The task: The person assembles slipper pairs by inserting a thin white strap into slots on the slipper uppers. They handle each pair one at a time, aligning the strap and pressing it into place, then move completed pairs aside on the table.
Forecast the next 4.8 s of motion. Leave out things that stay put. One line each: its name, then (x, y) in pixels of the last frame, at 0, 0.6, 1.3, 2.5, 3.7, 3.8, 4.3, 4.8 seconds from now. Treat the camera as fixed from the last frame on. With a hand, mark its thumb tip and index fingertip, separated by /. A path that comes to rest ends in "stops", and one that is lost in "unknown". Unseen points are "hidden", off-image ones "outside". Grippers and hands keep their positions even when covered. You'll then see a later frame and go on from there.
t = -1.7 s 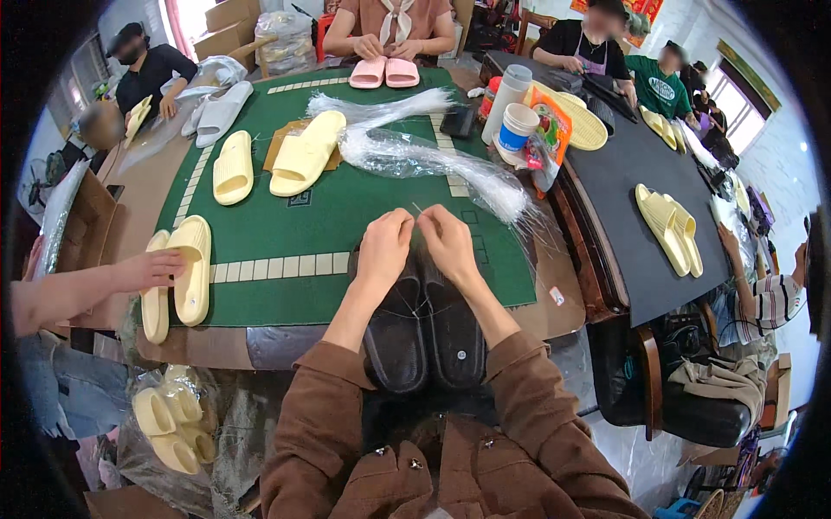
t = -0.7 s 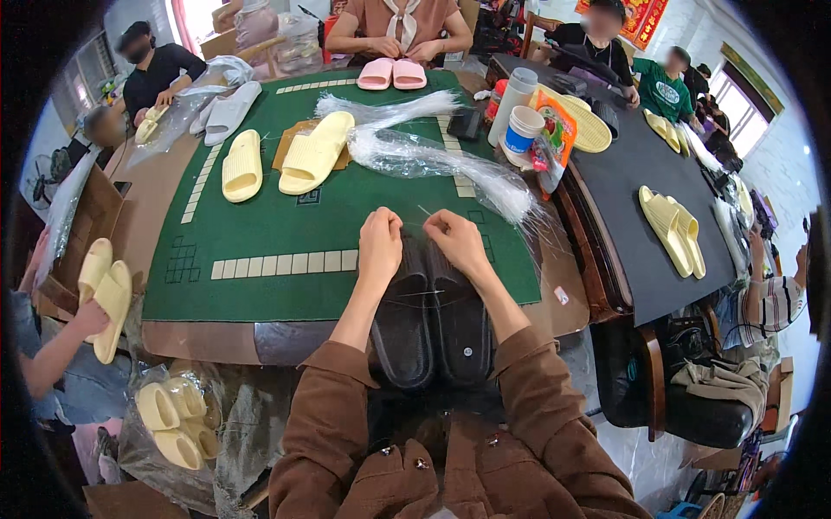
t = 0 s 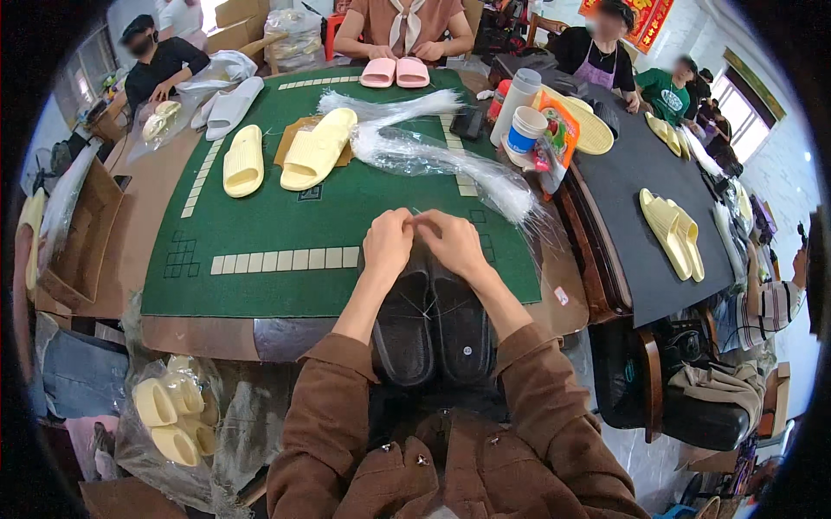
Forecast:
pair of yellow slippers: (673, 234) (673, 234) (673, 234) (673, 234) (661, 237) (654, 241) (652, 248) (641, 247)
thin white plastic strap: (414, 217) (430, 207) (429, 209) (481, 236) (509, 238) stops
left hand: (408, 223)/(406, 222) (410, 223)/(411, 222) (416, 222)/(413, 220) (420, 226)/(418, 226) (439, 282)/(447, 250) (436, 281)/(444, 250) (437, 284)/(446, 252) (441, 291)/(448, 254)
right hand: (427, 221)/(425, 216) (432, 220)/(429, 218) (428, 220)/(429, 217) (672, 227)/(662, 219) (661, 262)/(654, 260) (676, 253)/(669, 246) (671, 235)/(672, 234) (658, 252)/(657, 245)

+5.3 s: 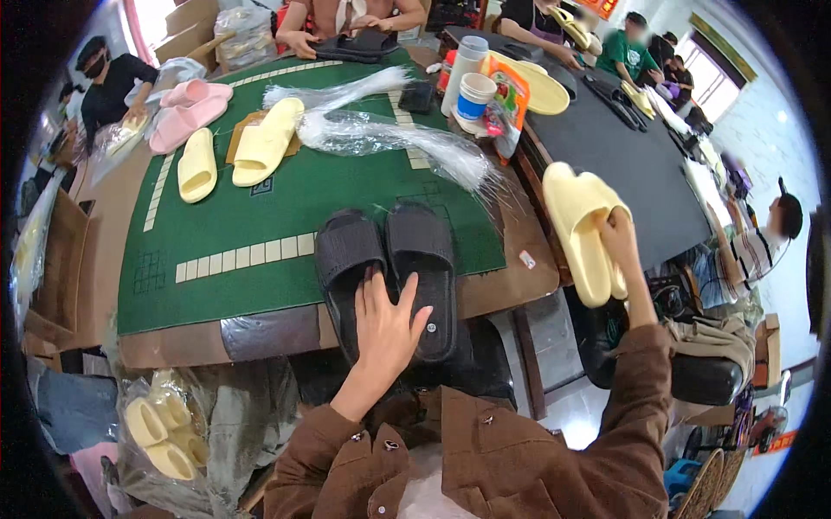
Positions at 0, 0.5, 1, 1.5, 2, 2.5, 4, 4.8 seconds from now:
pair of black slippers: (387, 279) (280, 281) (134, 283) (135, 291) stops
pair of yellow slippers: (588, 231) (418, 275) (388, 267) (370, 264) (385, 261) (383, 262) (360, 272) (366, 265)
gray-green woven sack: (227, 431) (227, 431) (227, 431) (227, 431) (227, 431) (227, 431) (182, 450) (161, 474)
left hand: (422, 309)/(410, 274) (292, 306)/(283, 277) (133, 301)/(127, 282) (313, 254)/(305, 224) (350, 259)/(336, 225) (349, 263)/(340, 224) (250, 437)/(247, 436) (142, 428)/(119, 425)
right hand: (597, 218)/(604, 223) (427, 257)/(445, 258) (380, 257)/(404, 263) (382, 256)/(383, 247) (424, 196)/(416, 196) (433, 100)/(421, 89) (346, 251)/(310, 220) (268, 410)/(243, 418)

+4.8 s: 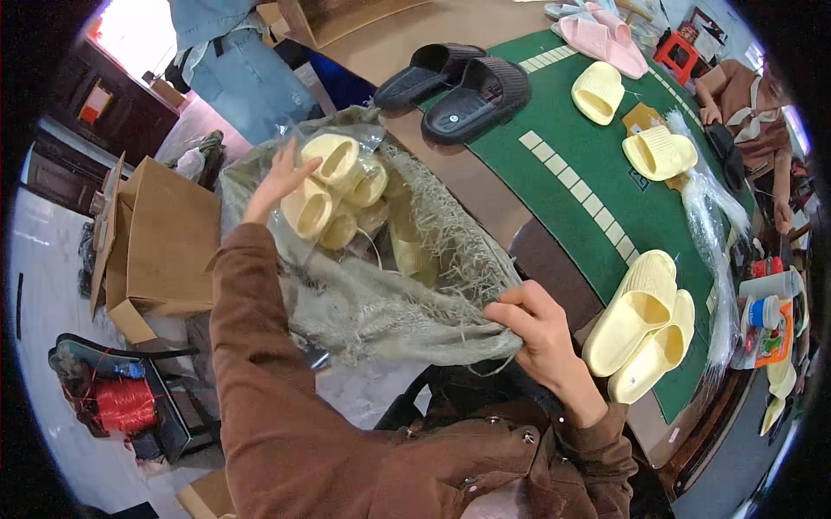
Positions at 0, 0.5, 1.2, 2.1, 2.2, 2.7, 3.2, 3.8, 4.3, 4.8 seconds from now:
gray-green woven sack: (377, 266) (396, 247) (419, 231) (434, 242) (434, 244) (460, 227) (436, 234) (452, 264) (396, 237) (396, 237)
yellow slippers in clear bag: (334, 188) (367, 217) (373, 220) hidden hidden hidden hidden hidden hidden hidden
left hand: (321, 167)/(296, 139) (446, 314)/(461, 283) (372, 208)/(351, 194) (443, 315)/(444, 292) (427, 289)/(424, 269) (375, 222)/(359, 202) (390, 264)/(383, 243) (410, 252)/(409, 239) (603, 263)/(605, 255) (656, 330)/(670, 299)
right hand: (507, 328)/(491, 312) (500, 328)/(490, 311) (524, 314)/(507, 292) (529, 259)/(518, 230) (536, 256)/(530, 227) (541, 277)/(539, 258) (507, 322)/(507, 304) (541, 354)/(529, 326) (704, 336)/(714, 320) (731, 348)/(726, 342)

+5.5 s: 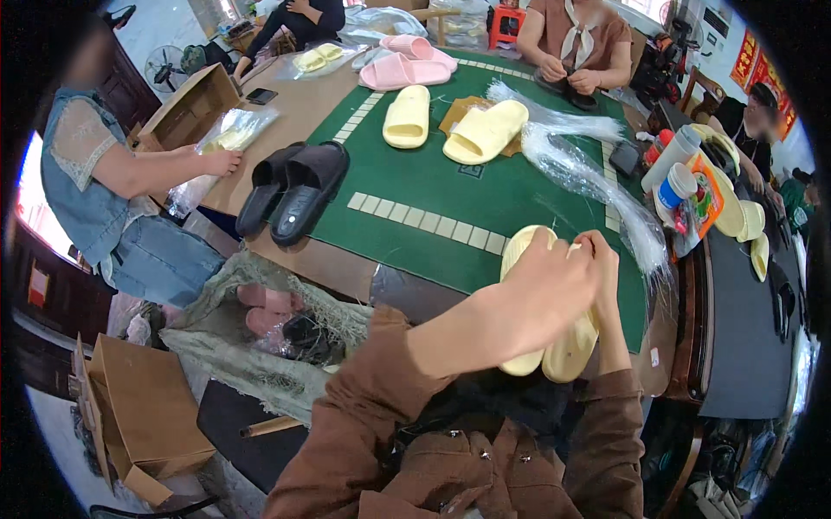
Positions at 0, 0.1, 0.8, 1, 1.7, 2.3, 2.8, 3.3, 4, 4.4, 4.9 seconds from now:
thin white plastic strap: (578, 240) (579, 240) (587, 241) (599, 236) (590, 240) (590, 229) (576, 209) (564, 221) (568, 221) (570, 227) (568, 232)
left hand: (566, 294)/(583, 261) (615, 330)/(623, 299) (668, 398)/(670, 376) (604, 263)/(607, 242) (574, 255)/(578, 244) (567, 239)/(573, 221) (557, 227)/(570, 215) (551, 221)/(558, 209) (549, 212)/(549, 212) (565, 230)/(564, 228) (551, 211)/(553, 212)
right hand: (586, 238)/(581, 239) (593, 240)/(588, 242) (588, 240)/(582, 242) (595, 238)/(587, 239) (599, 237)/(590, 238) (613, 234)/(604, 229) (604, 221)/(601, 214) (578, 226)/(577, 222) (585, 235)/(585, 235) stops

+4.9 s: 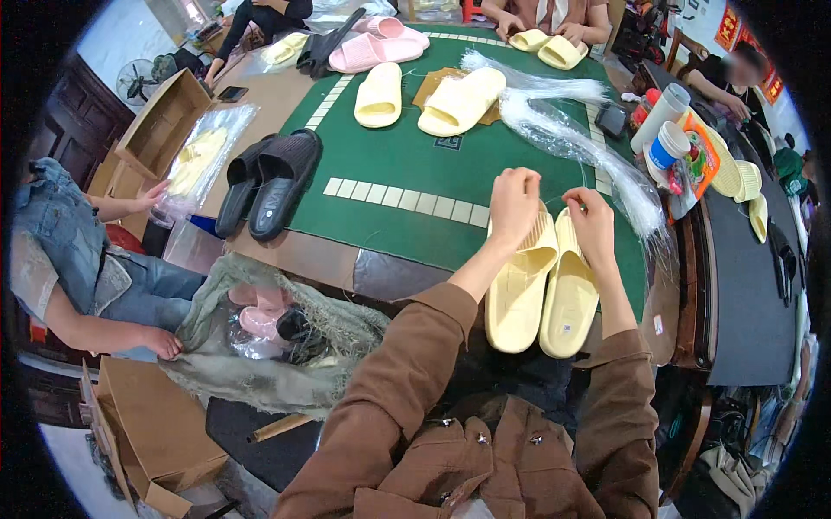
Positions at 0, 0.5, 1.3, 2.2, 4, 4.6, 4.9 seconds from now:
pair of yellow slippers: (543, 280) (543, 280) (543, 280) (543, 280) (547, 269) (511, 262) (505, 259)
left hand: (532, 178)/(534, 179) (549, 196)/(546, 195) (536, 188)/(536, 191) (538, 187)/(539, 190) (555, 293)/(562, 261) (517, 285)/(525, 250) (505, 286)/(515, 254)
right hand: (572, 200)/(569, 197) (563, 203)/(559, 197) (573, 201)/(569, 197) (573, 201)/(570, 197) (627, 200)/(624, 198) (747, 248)/(744, 235) (777, 248)/(776, 238)

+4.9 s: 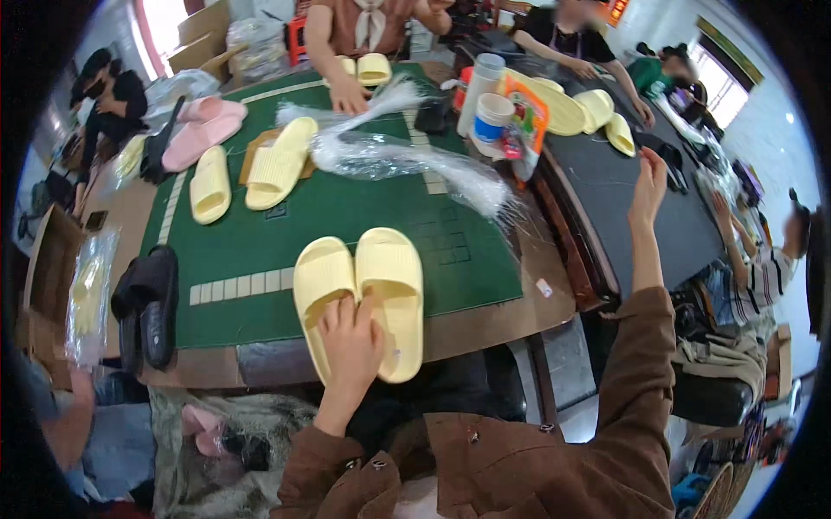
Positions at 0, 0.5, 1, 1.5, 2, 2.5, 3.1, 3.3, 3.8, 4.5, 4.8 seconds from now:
pair of yellow slippers: (360, 302) (356, 308) (359, 307) (359, 303) (358, 300) (355, 302) (355, 309) (370, 299) (327, 298) (312, 301) (312, 302)
yellow slipper: (561, 110) (553, 111) (614, 98) (684, 142) (676, 198) (664, 221) (651, 210) (653, 213) (488, 207) (386, 256) (386, 256)
yellow slipper: hidden hidden hidden (627, 213) (627, 213) (627, 213) (619, 210) (650, 224) (530, 260) (441, 308) (431, 313)
left hand: (372, 326)/(367, 294) (368, 334)/(363, 307) (369, 334)/(367, 303) (365, 330)/(364, 300) (364, 324)/(362, 290) (360, 324)/(357, 291) (369, 328)/(362, 295) (386, 316)/(379, 284) (338, 312)/(335, 281) (328, 312)/(321, 282) (326, 314)/(319, 284)
right hand: (646, 156)/(642, 147) (575, 123)/(575, 133) (642, 122)/(641, 130) (725, 187)/(725, 195) (691, 241)/(685, 231) (660, 246)/(686, 242) (643, 237)/(654, 221) (670, 243)/(676, 234) (568, 247)/(581, 211) (482, 256)/(467, 244) (457, 233)/(444, 218)

